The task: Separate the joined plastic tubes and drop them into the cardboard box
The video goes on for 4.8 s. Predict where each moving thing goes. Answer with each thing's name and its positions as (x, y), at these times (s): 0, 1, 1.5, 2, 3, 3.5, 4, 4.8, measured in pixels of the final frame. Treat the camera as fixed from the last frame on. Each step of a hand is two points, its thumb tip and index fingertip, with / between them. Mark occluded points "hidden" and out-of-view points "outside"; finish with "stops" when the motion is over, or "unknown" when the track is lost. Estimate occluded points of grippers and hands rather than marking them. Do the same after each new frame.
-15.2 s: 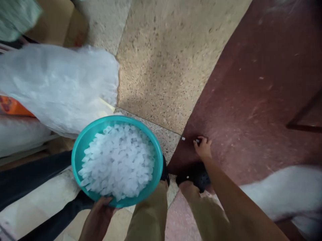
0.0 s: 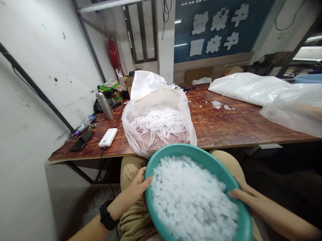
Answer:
teal plastic basin: (196, 197) (174, 185) (174, 186) (171, 187) stops
heap of translucent plastic tubes: hidden hidden (161, 126) (161, 126) (164, 141) (170, 180) (166, 174) (166, 172)
left hand: (155, 176)/(153, 170) (143, 182)/(140, 175) (143, 185)/(139, 174) (142, 137)/(144, 136) (161, 124)/(162, 127) (167, 161)/(169, 153) (163, 192)/(166, 178) (170, 204)/(172, 196)
right hand: (220, 185)/(215, 170) (194, 177)/(193, 171) unknown

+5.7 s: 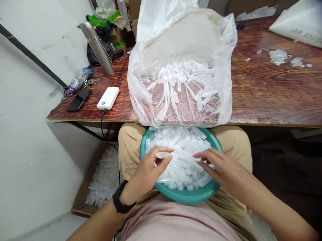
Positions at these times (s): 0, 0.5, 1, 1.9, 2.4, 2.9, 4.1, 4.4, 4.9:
translucent plastic tube: (164, 155) (168, 167) (178, 188) (183, 187) (183, 186) hidden hidden hidden hidden
left hand: (170, 156)/(173, 151) (174, 168)/(176, 160) (187, 191)/(181, 180) (184, 192)/(180, 180) (186, 191)/(185, 174) (180, 175)/(179, 169) (179, 186)/(184, 178) (183, 189)/(186, 181) (185, 192)/(184, 186)
right hand: (198, 161)/(193, 155) (192, 169)/(182, 165) (199, 191)/(187, 182) (194, 191)/(186, 171) (193, 192)/(183, 175) (194, 178)/(185, 173) (197, 188)/(188, 170) (197, 193)/(188, 176) (195, 196)/(185, 181)

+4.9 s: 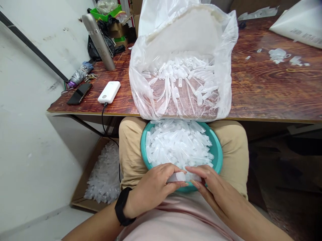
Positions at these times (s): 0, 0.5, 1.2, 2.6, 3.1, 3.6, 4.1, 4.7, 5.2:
translucent plastic tube: hidden hidden hidden hidden (171, 147) (170, 162) (173, 190) (180, 197) (180, 199)
translucent plastic tube: (187, 177) (185, 178) (185, 178) hidden hidden (179, 156) (185, 190) (191, 196) (191, 198)
translucent plastic tube: hidden hidden hidden hidden (181, 149) (188, 156) (188, 178) (187, 174) (188, 175)
left hand: (184, 182)/(183, 176) (182, 182)/(181, 176) (183, 184)/(183, 177) (177, 153)/(178, 157) (186, 149)/(184, 143) (186, 163)/(183, 153) (176, 183)/(181, 180) (177, 182)/(184, 185) (177, 183)/(183, 185)
right hand: (194, 184)/(185, 171) (193, 185)/(180, 167) (191, 181)/(183, 163) (188, 166)/(183, 167) (203, 158)/(197, 145) (201, 158)/(193, 149) (200, 184)/(190, 177) (192, 180)/(181, 161) (195, 180)/(186, 162)

